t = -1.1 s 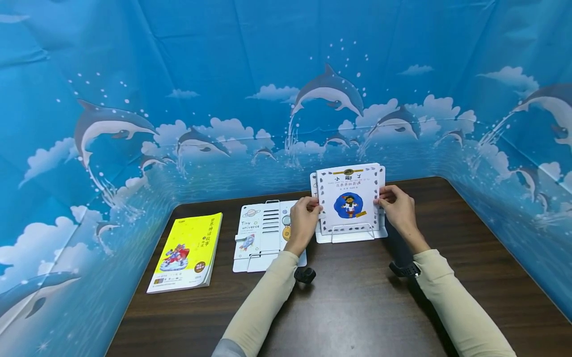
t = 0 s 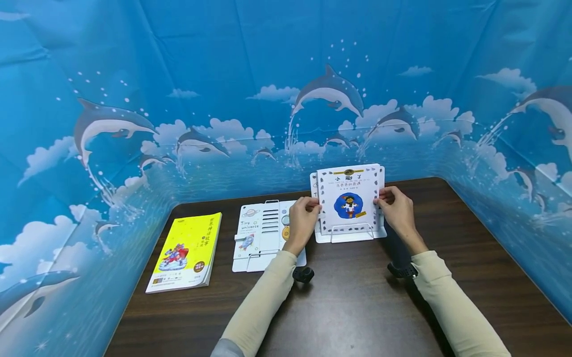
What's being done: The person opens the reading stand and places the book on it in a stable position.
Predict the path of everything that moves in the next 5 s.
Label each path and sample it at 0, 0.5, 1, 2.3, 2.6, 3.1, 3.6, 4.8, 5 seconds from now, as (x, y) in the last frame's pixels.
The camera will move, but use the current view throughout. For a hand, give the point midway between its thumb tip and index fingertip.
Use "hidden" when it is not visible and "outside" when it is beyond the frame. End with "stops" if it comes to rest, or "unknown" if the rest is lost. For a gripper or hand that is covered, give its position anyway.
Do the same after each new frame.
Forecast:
left hand: (314, 203) (290, 207) (254, 229) (241, 267) (241, 267) (241, 267) (235, 254) (228, 225) (226, 222)
right hand: (374, 195) (354, 202) (306, 238) (285, 265) (287, 265) (286, 265) (294, 240) (291, 228) (291, 225)

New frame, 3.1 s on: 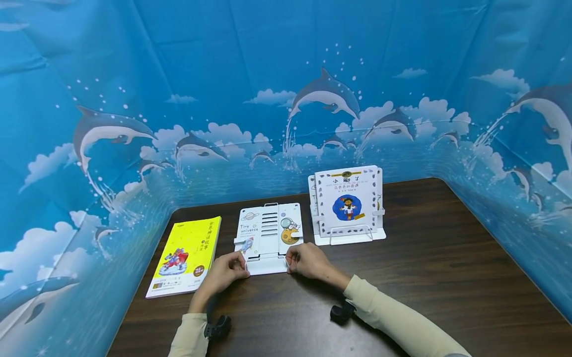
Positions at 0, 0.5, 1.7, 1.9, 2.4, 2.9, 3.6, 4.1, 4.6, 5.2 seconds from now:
white reading stand with space cartoons: (269, 237) (269, 236) (268, 236) (267, 233) (260, 230) (257, 230) (251, 233) (240, 241) (234, 237) (240, 227)
left hand: (241, 270) (234, 257) (228, 228) (225, 226) (222, 218) (219, 215) (213, 212) (210, 205) (217, 195) (231, 190)
right hand: (285, 267) (293, 242) (290, 230) (290, 228) (290, 221) (284, 206) (276, 220) (249, 248) (232, 250) (227, 247)

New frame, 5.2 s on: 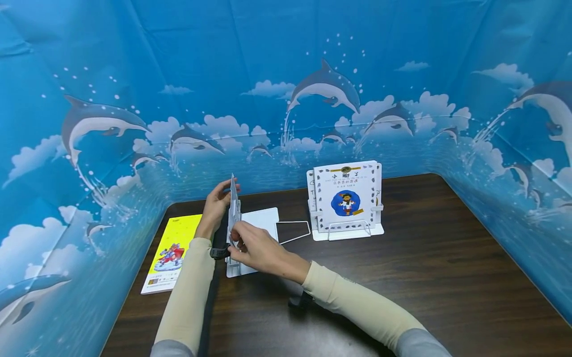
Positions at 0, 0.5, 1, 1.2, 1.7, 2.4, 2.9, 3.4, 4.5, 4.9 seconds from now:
white reading stand with space cartoons: (238, 224) (238, 223) (237, 224) (238, 224) (242, 231) (245, 228) (250, 221) (261, 213) (268, 208) (269, 208)
left hand: (228, 185) (219, 203) (221, 225) (224, 228) (226, 229) (219, 230) (208, 217) (215, 198) (224, 189) (226, 189)
right hand: (224, 244) (225, 244) (224, 244) (226, 241) (248, 184) (241, 176) (258, 173) (275, 176) (267, 245) (270, 275)

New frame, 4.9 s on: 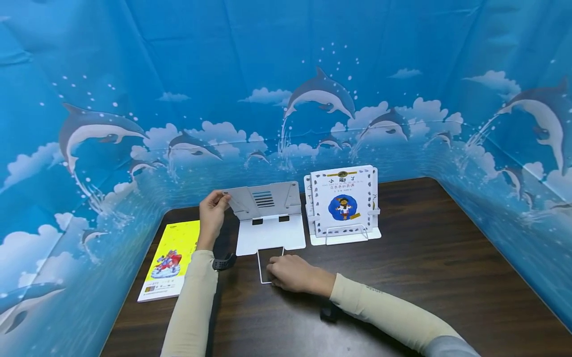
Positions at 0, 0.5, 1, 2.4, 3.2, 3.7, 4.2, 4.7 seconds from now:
white reading stand with space cartoons: (266, 212) (266, 212) (266, 212) (265, 217) (266, 216) (264, 218) (263, 221) (263, 227)
left hand: (223, 194) (223, 195) (223, 196) (222, 206) (223, 207) (221, 213) (230, 227) (258, 237)
right hand: (268, 280) (263, 269) (270, 234) (273, 234) (288, 195) (284, 191) (275, 180) (259, 177)

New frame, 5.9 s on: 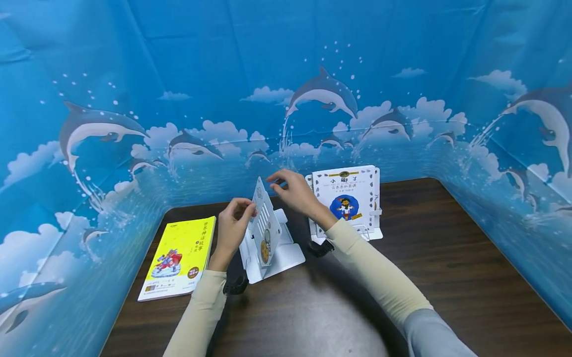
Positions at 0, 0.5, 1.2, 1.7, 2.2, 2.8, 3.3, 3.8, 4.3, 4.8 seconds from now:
white reading stand with space cartoons: (265, 231) (264, 231) (263, 230) (263, 223) (268, 216) stops
left hand: (248, 203) (244, 186) (242, 193) (230, 197) (230, 203) (229, 203) (226, 203) (201, 217) (165, 237) (157, 253)
right hand: (263, 184) (268, 221) (271, 223) (282, 203) (287, 183) (286, 181) (286, 181) (264, 226) (226, 262) (211, 261)

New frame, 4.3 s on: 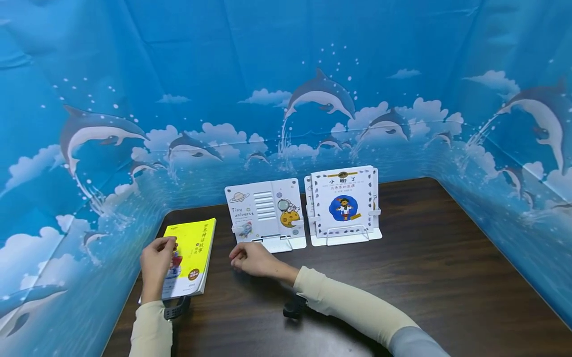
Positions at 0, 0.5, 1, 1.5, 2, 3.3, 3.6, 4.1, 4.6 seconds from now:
yellow book: (182, 258) (183, 257) (189, 257) (189, 253) (194, 241) (237, 191) (247, 185) (255, 187) (257, 195)
left hand: (165, 239) (157, 255) (163, 254) (160, 249) (165, 237) (212, 203) (223, 197) (230, 195) (231, 202)
right hand: (226, 263) (211, 262) (210, 265) (213, 261) (215, 259) (270, 203) (279, 198) (284, 199) (284, 207)

